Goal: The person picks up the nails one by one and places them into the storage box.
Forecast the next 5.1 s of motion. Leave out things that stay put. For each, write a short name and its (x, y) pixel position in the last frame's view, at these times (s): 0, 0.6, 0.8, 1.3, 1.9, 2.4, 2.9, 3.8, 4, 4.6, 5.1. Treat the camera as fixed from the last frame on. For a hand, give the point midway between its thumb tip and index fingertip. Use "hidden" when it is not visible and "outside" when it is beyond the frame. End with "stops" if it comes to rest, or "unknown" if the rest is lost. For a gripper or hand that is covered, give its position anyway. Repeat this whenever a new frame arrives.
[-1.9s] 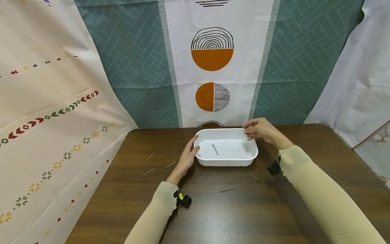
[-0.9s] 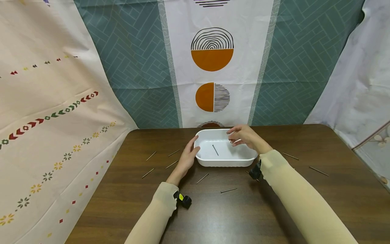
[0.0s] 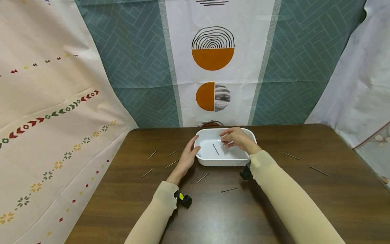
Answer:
right hand: (219, 138) (216, 140) (215, 141) (215, 144) (215, 144) (215, 144) (215, 144) (216, 136) (217, 135) (227, 134) (240, 131)

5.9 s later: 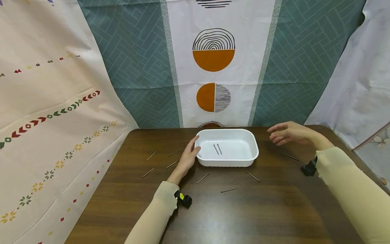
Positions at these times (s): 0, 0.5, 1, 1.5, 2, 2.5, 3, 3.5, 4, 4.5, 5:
thin metal nail: (291, 157) (291, 157) (291, 157) (291, 157) (291, 157) (289, 156) (289, 156) (290, 153) (289, 149) (284, 143) (277, 139)
right hand: (270, 133) (283, 137) (290, 140) (290, 143) (286, 149) (285, 151) (286, 154) (286, 151) (283, 146) (277, 140) (270, 136)

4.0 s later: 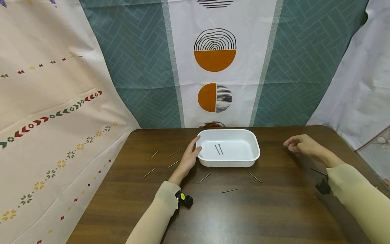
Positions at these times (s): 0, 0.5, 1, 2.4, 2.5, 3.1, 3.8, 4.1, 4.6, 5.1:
thin metal nail: (291, 150) (286, 144) (279, 140) hidden hidden (248, 138) (239, 140) (237, 141) (232, 143) (229, 144)
right hand: (285, 147) (279, 141) (272, 136) (253, 131) (251, 131) (242, 133) (234, 134) (232, 135) (228, 136) (224, 138)

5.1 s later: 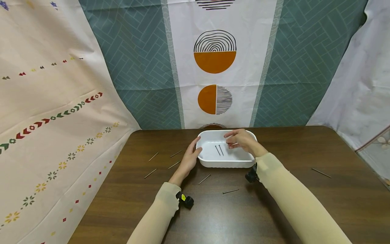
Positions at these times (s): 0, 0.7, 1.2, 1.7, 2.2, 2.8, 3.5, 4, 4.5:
right hand: (224, 139) (221, 145) (221, 147) (221, 146) (221, 146) (223, 140) (233, 136) (244, 132) (262, 130)

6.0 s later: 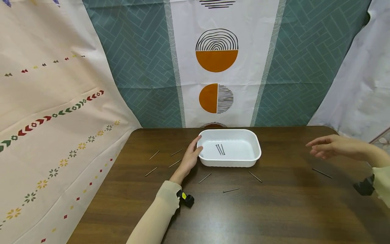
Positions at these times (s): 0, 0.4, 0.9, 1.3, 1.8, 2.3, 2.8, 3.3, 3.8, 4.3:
thin metal nail: (322, 173) (322, 173) (322, 173) (322, 173) (321, 172) (320, 170) (320, 165) (314, 158) hidden hidden
right hand: (310, 147) (312, 156) (314, 162) (314, 166) (313, 169) (313, 168) (313, 162) (307, 155) (298, 148) (288, 143)

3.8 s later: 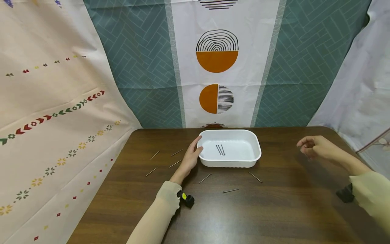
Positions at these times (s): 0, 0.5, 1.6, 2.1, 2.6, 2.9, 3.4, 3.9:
right hand: (298, 149) (288, 143) (268, 137) (260, 133) (252, 132) (248, 132) (241, 132) (236, 134)

